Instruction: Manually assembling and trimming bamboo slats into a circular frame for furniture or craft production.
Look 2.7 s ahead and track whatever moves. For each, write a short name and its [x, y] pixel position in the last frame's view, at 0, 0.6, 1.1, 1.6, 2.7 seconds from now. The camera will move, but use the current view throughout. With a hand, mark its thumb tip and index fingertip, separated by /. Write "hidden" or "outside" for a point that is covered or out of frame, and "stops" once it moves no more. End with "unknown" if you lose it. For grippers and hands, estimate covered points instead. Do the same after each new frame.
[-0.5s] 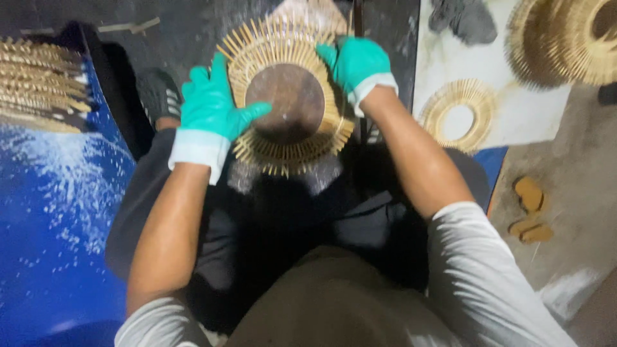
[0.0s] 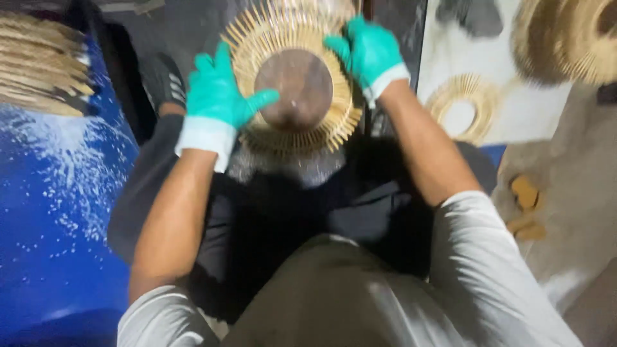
circular bamboo slat frame with brown center disc: [293, 85] [290, 76] [347, 106] [317, 97] [273, 85]
left hand: [273, 101]/[219, 41] [211, 59]/[227, 78] [357, 127]/[353, 91] [325, 113]/[317, 98] [291, 126]/[248, 67]
right hand: [326, 35]/[349, 28] [312, 68]/[331, 64] [355, 69]/[347, 50] [374, 69]/[361, 56] [333, 85]/[361, 68]

